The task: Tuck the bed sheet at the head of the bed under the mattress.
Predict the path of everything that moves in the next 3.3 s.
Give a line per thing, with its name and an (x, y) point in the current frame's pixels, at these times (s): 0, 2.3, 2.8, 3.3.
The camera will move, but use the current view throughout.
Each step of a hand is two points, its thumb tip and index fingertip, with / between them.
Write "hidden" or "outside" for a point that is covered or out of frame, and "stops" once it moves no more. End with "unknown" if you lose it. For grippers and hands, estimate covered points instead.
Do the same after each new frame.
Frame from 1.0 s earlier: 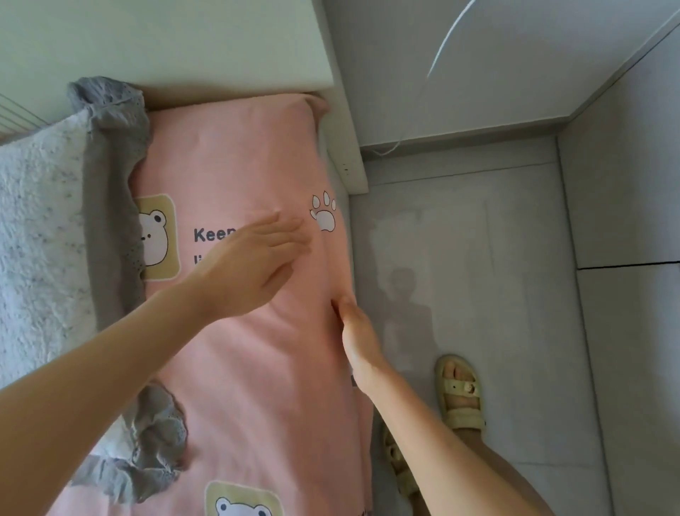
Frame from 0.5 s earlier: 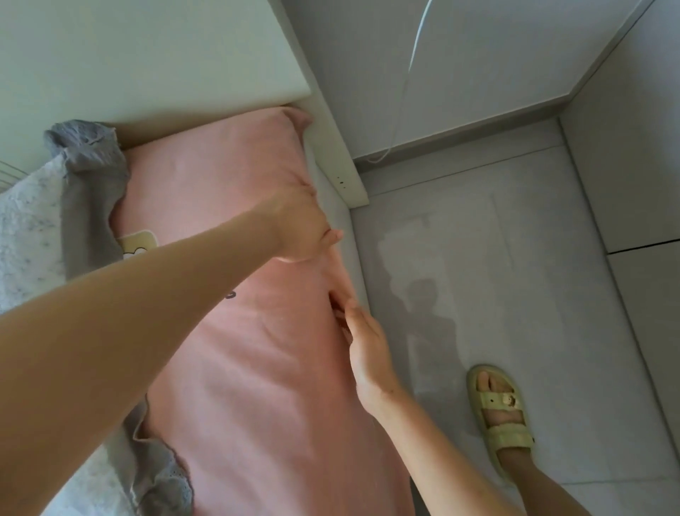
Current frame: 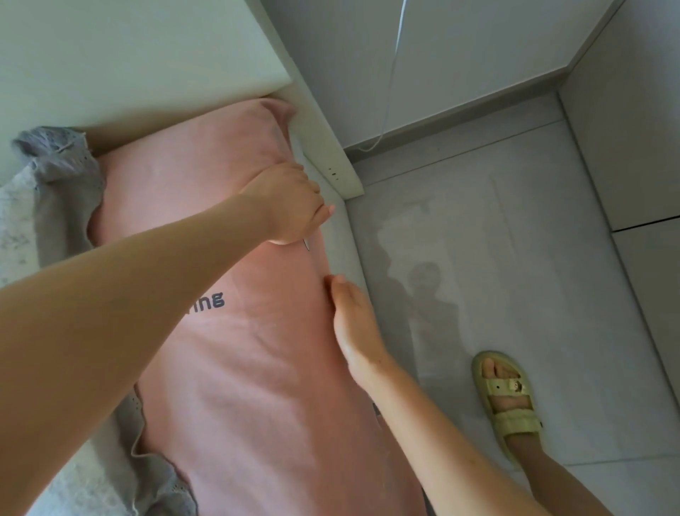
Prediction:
pink bear-print bed sheet: (255, 340) (260, 414) (258, 515) outside
right hand: (337, 274)/(311, 295) outside unknown

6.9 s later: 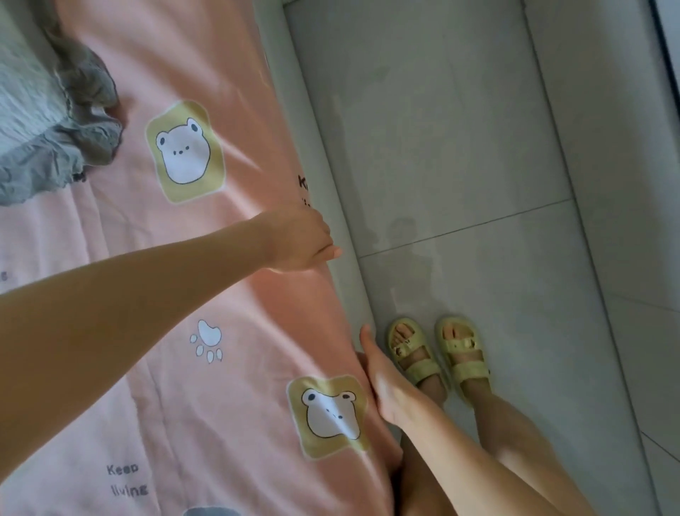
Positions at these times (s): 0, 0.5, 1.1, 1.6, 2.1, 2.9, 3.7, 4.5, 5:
pink bear-print bed sheet: hidden hidden (224, 383) outside outside outside outside outside (273, 506)

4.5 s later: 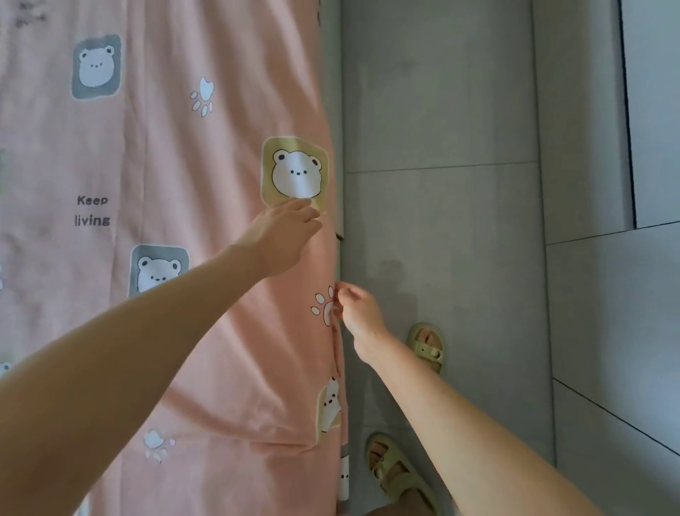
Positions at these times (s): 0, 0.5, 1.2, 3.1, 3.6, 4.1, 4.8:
pink bear-print bed sheet: (170, 234) (219, 218) (219, 204) (210, 281) (214, 297) (194, 404) (203, 378)
left hand: (291, 231)/(315, 218) (316, 182)/(308, 193) (339, 176)/(317, 178) (339, 333)/(318, 331) (339, 342)/(310, 333) (337, 335)/(298, 324) (339, 424)/(323, 411)
right hand: (345, 296)/(324, 299) (318, 254)/(317, 262) (326, 232)/(318, 218) (323, 378)/(309, 376) (330, 371)/(305, 364) (296, 376)/(264, 390) (334, 512)/outside

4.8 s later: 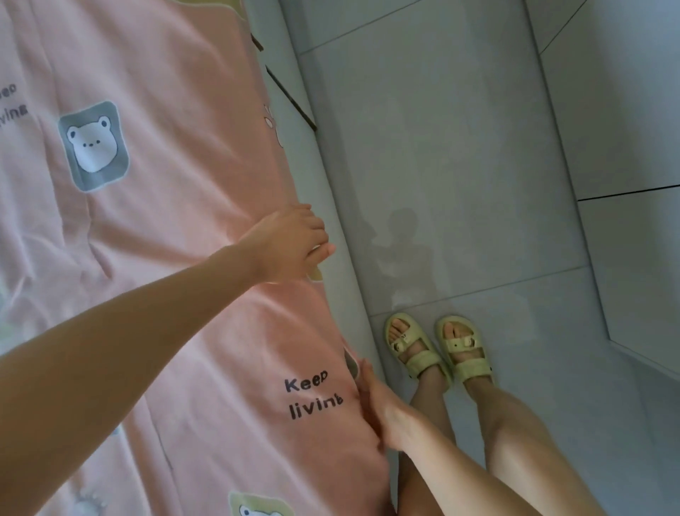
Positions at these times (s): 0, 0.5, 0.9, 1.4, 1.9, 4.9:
pink bear-print bed sheet: (175, 234) (128, 366) (129, 505) outside outside outside
left hand: (335, 241)/(320, 247) (257, 323)/(253, 314) (321, 486)/(295, 454) outside/(306, 508) outside (421, 503)/(391, 482)
right hand: (365, 354)/(331, 381) (332, 377)/(334, 394) (338, 458)/(357, 469) (347, 492)/(362, 472) (364, 514)/(368, 502) outside

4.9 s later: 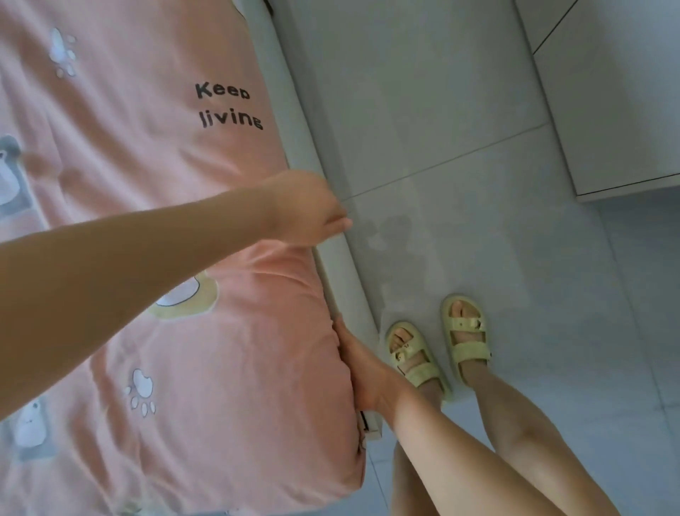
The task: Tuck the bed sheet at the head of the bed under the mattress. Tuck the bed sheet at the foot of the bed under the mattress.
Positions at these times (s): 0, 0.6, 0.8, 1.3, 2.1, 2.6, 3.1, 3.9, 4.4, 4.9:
pink bear-print bed sheet: (186, 298) (141, 331) (126, 345) (105, 386) (99, 404) (100, 389) (98, 396) outside outside outside
left hand: (351, 220)/(324, 225) (286, 354)/(270, 337) (283, 359)/(273, 348) (301, 425)/(284, 390) (295, 465)/(301, 444) (289, 443)/(298, 433) (238, 396)/(232, 356) outside outside (84, 514)/(107, 495)
right hand: (336, 303)/(294, 333) (334, 397)/(351, 407) (346, 390)/(336, 387) (365, 413)/(357, 403) (359, 478)/(337, 476) (365, 426)/(364, 420) (325, 372)/(332, 335) (136, 495)/(152, 509) outside/(138, 492) (136, 505)/(137, 506)

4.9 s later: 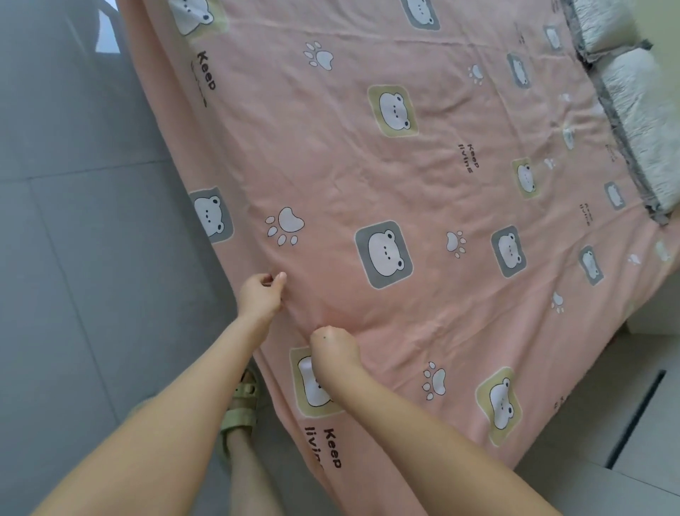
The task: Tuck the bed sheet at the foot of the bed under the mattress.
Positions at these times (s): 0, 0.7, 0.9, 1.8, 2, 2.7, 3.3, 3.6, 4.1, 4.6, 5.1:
pink bear-print bed sheet: (409, 218) (393, 220) (388, 219) (293, 158) (287, 155) (284, 153) (327, 183) (327, 176) (326, 175) (331, 181) (327, 169)
left hand: (280, 274)/(275, 279) (269, 268)/(272, 281) (259, 264)/(256, 277) (218, 289)/(229, 275) (218, 278)/(228, 264) (258, 250)/(274, 238) (311, 220)/(335, 220) (221, 245)/(242, 237) (236, 216)/(238, 209) (239, 224)/(239, 228) (298, 216)/(313, 218)
right hand: (333, 358)/(324, 354) (322, 347)/(321, 348) (322, 341)/(320, 342) (261, 264)/(274, 253) (251, 268)/(266, 262) (280, 241)/(297, 244) (290, 216)/(307, 211) (270, 228)/(291, 210) (262, 223)/(298, 202) (256, 224)/(293, 202) (237, 219)/(280, 201)

